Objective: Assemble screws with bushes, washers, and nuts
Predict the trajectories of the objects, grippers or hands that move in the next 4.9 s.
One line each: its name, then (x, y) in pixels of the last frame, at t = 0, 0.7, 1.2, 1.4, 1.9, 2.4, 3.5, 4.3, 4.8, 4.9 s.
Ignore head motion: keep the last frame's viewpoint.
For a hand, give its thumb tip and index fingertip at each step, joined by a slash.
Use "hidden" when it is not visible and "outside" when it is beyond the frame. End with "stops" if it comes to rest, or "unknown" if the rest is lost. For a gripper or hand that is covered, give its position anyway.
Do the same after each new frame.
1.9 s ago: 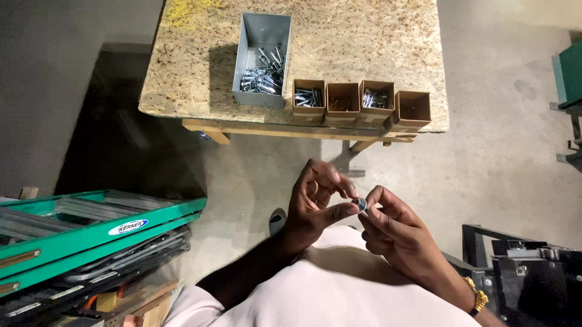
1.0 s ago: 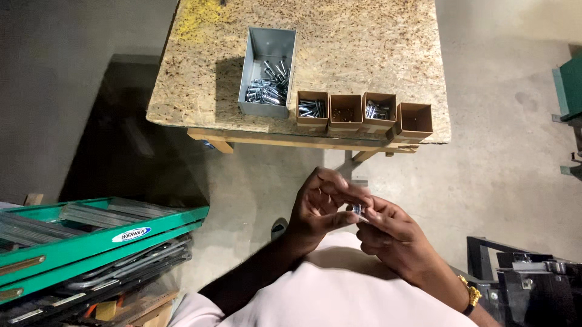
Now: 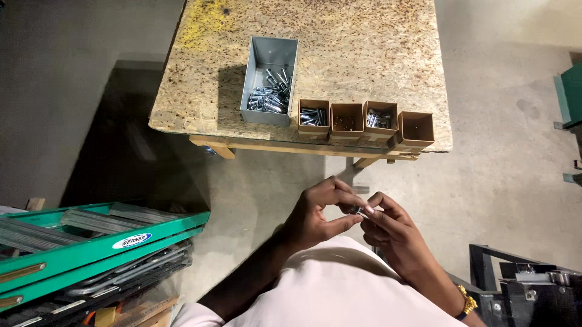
screw assembly with bush, washer and nut: (360, 213) (272, 96) hidden hidden hidden hidden hidden hidden hidden hidden
silver screw: hidden hidden hidden hidden hidden hidden (300, 191) (292, 188) (343, 201) (342, 200)
silver tubular bush: hidden hidden hidden hidden hidden hidden (370, 116) (384, 113) (376, 170) (379, 171)
left hand: (361, 218)/(365, 204) (273, 97)/(273, 91) (321, 117)/(317, 116) (320, 118)/(324, 118) (315, 104)/(319, 104) (318, 106)/(322, 106) (308, 192)/(308, 184) (294, 192)/(293, 178) (356, 199)/(357, 193) (355, 197)/(355, 191)
right hand: (367, 210)/(374, 218) (407, 215)/(401, 199) (445, 230)/(441, 217) (439, 225)/(434, 219) (439, 230)/(431, 223) (425, 210)/(416, 204) (371, 119)/(371, 117) (379, 105)/(393, 105) (375, 164)/(393, 156) (377, 165)/(397, 158)

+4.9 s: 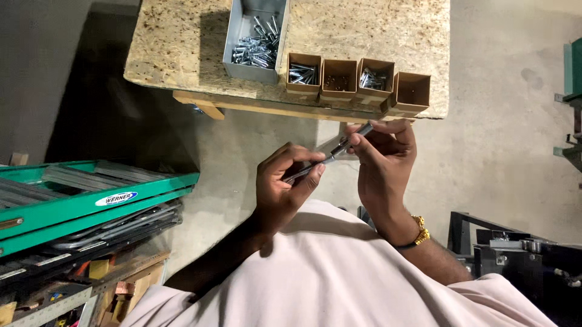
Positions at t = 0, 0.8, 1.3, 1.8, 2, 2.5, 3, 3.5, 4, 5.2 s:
silver screw: (308, 169) (300, 154) (288, 161) (286, 171) (284, 176) (279, 178) (292, 166) (315, 156) (317, 163) (261, 180)
silver tubular bush: (353, 139) (302, 154) (284, 166) (281, 176) (279, 181) (275, 183) (286, 171) (306, 163) hidden hidden
flat silver washer: hidden hidden hidden hidden hidden hidden hidden (324, 150) (322, 162) (263, 179)
left hand: (322, 166)/(323, 160) (289, 142)/(306, 143) (298, 154)/(300, 168) (296, 161)/(296, 178) (294, 164)/(293, 183) (289, 167)/(287, 186) (298, 162)/(304, 172) (316, 157)/(325, 165) (316, 161)/(323, 174) (258, 179)/(266, 192)
right hand: (351, 132)/(373, 126) (300, 169)/(304, 149) (409, 94)/(410, 95) (398, 102)/(399, 99) (398, 98)/(401, 96) (399, 91)/(404, 93) (394, 79)/(398, 67) (328, 156)/(337, 153) (322, 173)/(328, 169) (335, 81)/(341, 80)

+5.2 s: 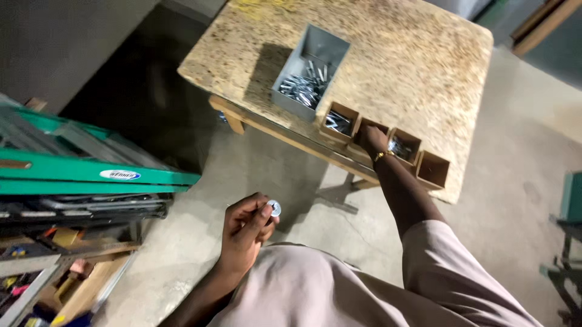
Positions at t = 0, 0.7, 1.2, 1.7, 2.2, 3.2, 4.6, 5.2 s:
silver screw: (271, 209) (261, 215) (293, 195) (327, 211) (334, 221) (337, 229) (351, 231) (358, 225)
silver tubular bush: hidden hidden hidden (320, 211) (327, 219) (331, 225) hidden hidden
flat silver washer: (273, 208) (263, 214) (295, 194) (339, 213) (348, 225) (350, 233) (360, 235) (367, 228)
small metal nut: hidden hidden (351, 161) (348, 212) (356, 227) (357, 235) (369, 237) (376, 230)
left hand: (269, 207)/(272, 221) (259, 210)/(257, 224) (292, 193)/(292, 207) (334, 217)/(335, 222) (347, 231)/(334, 232) (346, 228)/(342, 236) (349, 227)/(355, 237) (359, 221)/(359, 233)
right hand: (356, 138)/(360, 139) (359, 130)/(360, 132) (350, 159)/(351, 148) (349, 215)/(347, 205) (360, 235)/(361, 227) (361, 239)/(361, 233) (369, 245)/(376, 238) (370, 239)/(381, 237)

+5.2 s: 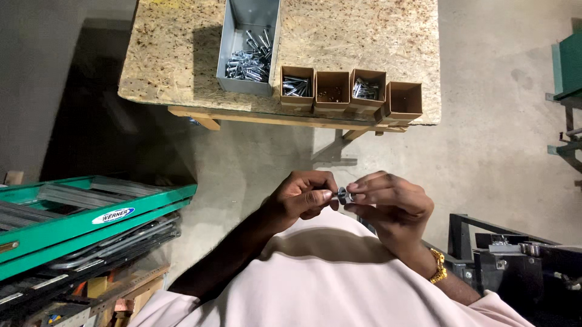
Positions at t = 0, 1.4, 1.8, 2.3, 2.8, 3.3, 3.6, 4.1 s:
silver screw: (333, 196) (321, 210) (327, 217) (331, 217) (331, 215) (331, 213) stops
silver tubular bush: hidden (310, 210) (316, 216) (320, 217) (320, 214) (320, 212) stops
flat silver washer: (342, 195) (341, 211) (348, 217) (351, 217) (350, 215) (351, 212) stops
small metal nut: (349, 196) (346, 211) (351, 217) (356, 217) (355, 215) (354, 213) (355, 209) (355, 208)
left hand: (331, 192)/(337, 203) (329, 208)/(329, 219) (333, 221)/(328, 225) (339, 215)/(335, 226) (339, 214)/(336, 223) (340, 211)/(337, 221) (338, 208)/(337, 219) (341, 207)/(340, 217)
right hand: (347, 206)/(356, 201) (341, 215)/(342, 202) (353, 223)/(358, 220) (375, 220)/(354, 223) (373, 228)/(360, 218) (364, 228)/(357, 206) (374, 224)/(355, 207) (358, 212)/(353, 209)

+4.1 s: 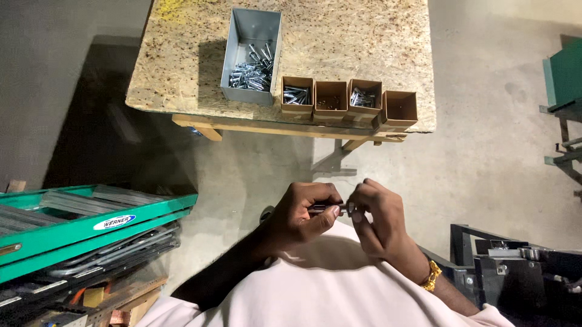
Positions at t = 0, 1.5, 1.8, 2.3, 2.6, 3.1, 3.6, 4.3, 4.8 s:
silver screw: (331, 208) (334, 212) (333, 201) (258, 93) hidden hidden hidden hidden hidden
silver screw: hidden hidden hidden hidden hidden hidden hidden (369, 172) (420, 192)
left hand: (340, 206)/(339, 216) (338, 220)/(343, 212) (332, 210)/(333, 202) (262, 97)/(259, 95) (254, 71)/(260, 69) (298, 92)/(299, 97) (297, 88)/(297, 94) (370, 174)/(371, 169) (367, 104)/(364, 102)
right hand: (356, 211)/(351, 209) (357, 209)/(351, 219) (353, 190)/(350, 212) (354, 188)/(357, 194) (369, 200)/(365, 200) (365, 191)/(363, 185) (377, 192)/(372, 190) (379, 170)/(367, 179) (432, 198)/(420, 214)

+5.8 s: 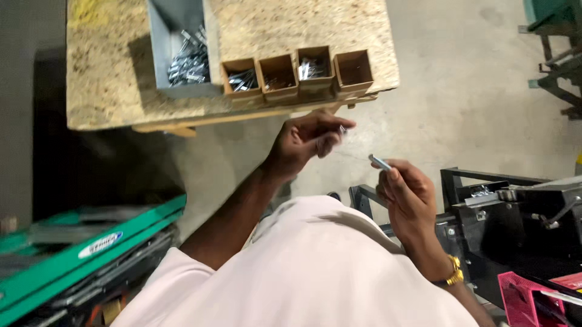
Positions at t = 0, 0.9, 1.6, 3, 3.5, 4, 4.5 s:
silver screw: (381, 163) (338, 177) (439, 197) (359, 152) (334, 159) (376, 179) (425, 200)
silver tubular bush: (342, 132) (324, 175) (441, 202) (361, 160) (336, 169) hidden hidden
flat silver washer: hidden hidden hidden (349, 149) (325, 159) (376, 179) (426, 200)
left hand: (339, 138)/(346, 124) (339, 185)/(332, 179) (356, 77)/(357, 81) (342, 160)/(349, 157) (304, 177)/(315, 171) (296, 79)/(298, 83) (285, 73)/(289, 74)
right hand: (391, 171)/(375, 164) (350, 173)/(328, 169) (450, 200)/(437, 201) (372, 153)/(359, 161) (344, 161)/(332, 170) (381, 186)/(369, 190) (433, 205)/(417, 207)

